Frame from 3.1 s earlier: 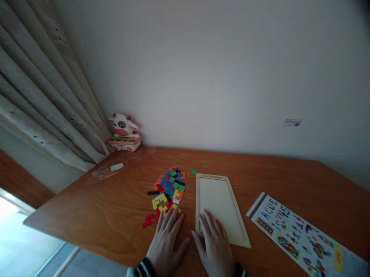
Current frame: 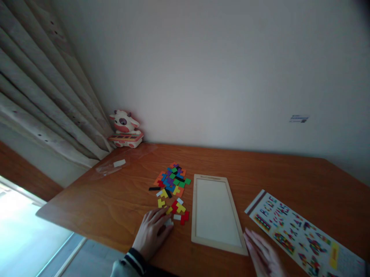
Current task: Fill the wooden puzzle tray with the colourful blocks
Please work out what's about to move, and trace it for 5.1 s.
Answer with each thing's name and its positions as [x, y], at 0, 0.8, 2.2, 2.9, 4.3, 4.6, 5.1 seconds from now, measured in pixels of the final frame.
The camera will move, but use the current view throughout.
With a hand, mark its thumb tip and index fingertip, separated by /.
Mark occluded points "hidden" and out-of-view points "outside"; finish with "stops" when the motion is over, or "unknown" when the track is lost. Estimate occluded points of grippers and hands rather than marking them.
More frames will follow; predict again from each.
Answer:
printed pattern sheet: [299, 235] [299, 235] [299, 235] [304, 242] [303, 230] [304, 228] [317, 237]

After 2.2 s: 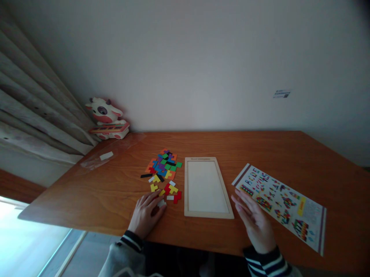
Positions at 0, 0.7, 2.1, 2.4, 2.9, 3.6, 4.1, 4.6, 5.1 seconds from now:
printed pattern sheet: [279, 202] [279, 201] [278, 191] [281, 190] [291, 195] [264, 193] stops
left hand: [163, 205]/[164, 197] [163, 205]/[164, 196] [163, 205]/[164, 196] [164, 205]/[164, 196] [163, 204]/[163, 196] [169, 198]/[170, 190] [166, 199]/[172, 190] [174, 206]/[176, 195] [164, 202]/[175, 193]
right hand: [239, 207]/[241, 192] [249, 206]/[247, 198] [259, 206]/[262, 197] [268, 216]/[268, 205] [272, 218]/[273, 208] [224, 208]/[222, 197] [218, 214]/[217, 201] [219, 215]/[218, 201] [220, 215]/[217, 204]

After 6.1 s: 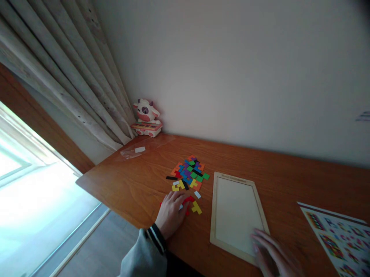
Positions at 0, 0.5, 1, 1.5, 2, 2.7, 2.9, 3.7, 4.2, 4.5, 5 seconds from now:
blue L-shaped block: hidden hidden hidden [191, 179] [211, 192] [225, 201] stops
blue L-shaped block: hidden hidden hidden hidden hidden hidden hidden [188, 166] [254, 250] [254, 250] [256, 252]
left hand: [188, 200]/[191, 195] [189, 184]/[193, 181] [194, 189]/[193, 181] [190, 181]/[192, 180] [204, 189]/[209, 189] [205, 181]/[208, 178] [188, 173]/[185, 169] [187, 165]/[190, 164] [226, 188]/[228, 188] [228, 203]/[229, 197] [229, 208]/[229, 205]
right hand: [256, 250]/[253, 236] [256, 250]/[253, 237] [256, 249]/[253, 237] [256, 249]/[253, 237] [256, 248]/[253, 237] [257, 248]/[253, 239] [257, 249]/[253, 239] [256, 248]/[253, 239] [239, 219]/[240, 209] [235, 230]/[238, 223] [255, 258]/[250, 252]

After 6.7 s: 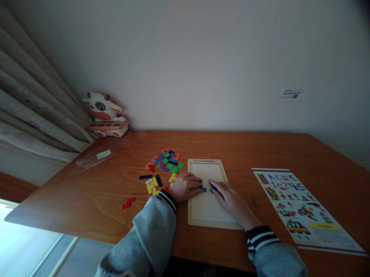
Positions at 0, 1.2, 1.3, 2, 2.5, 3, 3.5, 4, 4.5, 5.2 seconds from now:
blue L-shaped block: [202, 189] [202, 189] [202, 186] [202, 191] [201, 182] stops
blue L-shaped block: hidden hidden hidden hidden hidden [156, 161] [159, 165] [160, 165] [182, 169] [203, 191]
left hand: [203, 192]/[203, 186] [204, 193]/[204, 186] [202, 189]/[204, 185] [204, 195]/[205, 190] [200, 188]/[204, 184] [173, 167]/[175, 162] [161, 166]/[163, 163] [161, 165]/[162, 163] [180, 169]/[182, 167] [200, 192]/[202, 189]

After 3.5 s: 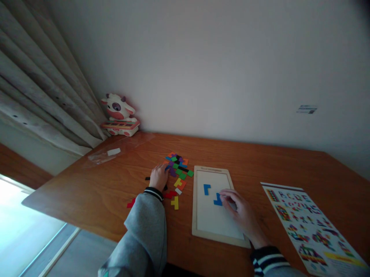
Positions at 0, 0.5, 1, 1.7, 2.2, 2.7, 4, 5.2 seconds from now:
blue L-shaped block: [166, 168] [167, 168] [190, 174] [210, 199] stops
left hand: [168, 169]/[169, 166] [167, 168]/[169, 166] [187, 174]/[190, 173] [206, 200]/[208, 197] [204, 202]/[208, 201] [203, 202]/[210, 203] [207, 203]/[208, 195] [207, 204]/[208, 198]
right hand: [223, 198]/[220, 196] [224, 198]/[220, 195] [220, 200]/[218, 196] [219, 202]/[220, 194] [219, 202]/[219, 194] [220, 202]/[219, 194] [217, 206]/[214, 198] [220, 206]/[216, 193]

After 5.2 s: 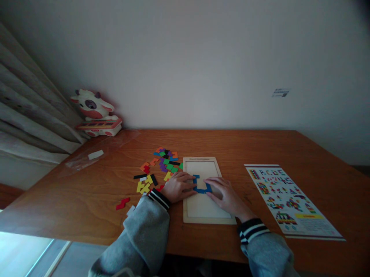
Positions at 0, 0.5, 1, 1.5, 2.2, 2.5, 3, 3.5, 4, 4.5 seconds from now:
blue L-shaped block: [175, 159] [175, 159] [175, 159] [175, 159] [172, 161] [171, 163] [176, 160] [176, 161] [176, 162] [199, 176]
left hand: [196, 193]/[197, 187] [196, 194]/[197, 187] [197, 193]/[197, 187] [197, 194]/[197, 187] [173, 165]/[174, 163] [175, 164]/[172, 163] [175, 163]/[174, 159] [175, 163]/[175, 163] [175, 164]/[174, 159] [195, 178]/[197, 176]
right hand: [209, 192]/[204, 182] [207, 191]/[205, 182] [206, 192]/[205, 183] [206, 192]/[205, 183] [209, 188]/[206, 182] [213, 185]/[208, 181] stops

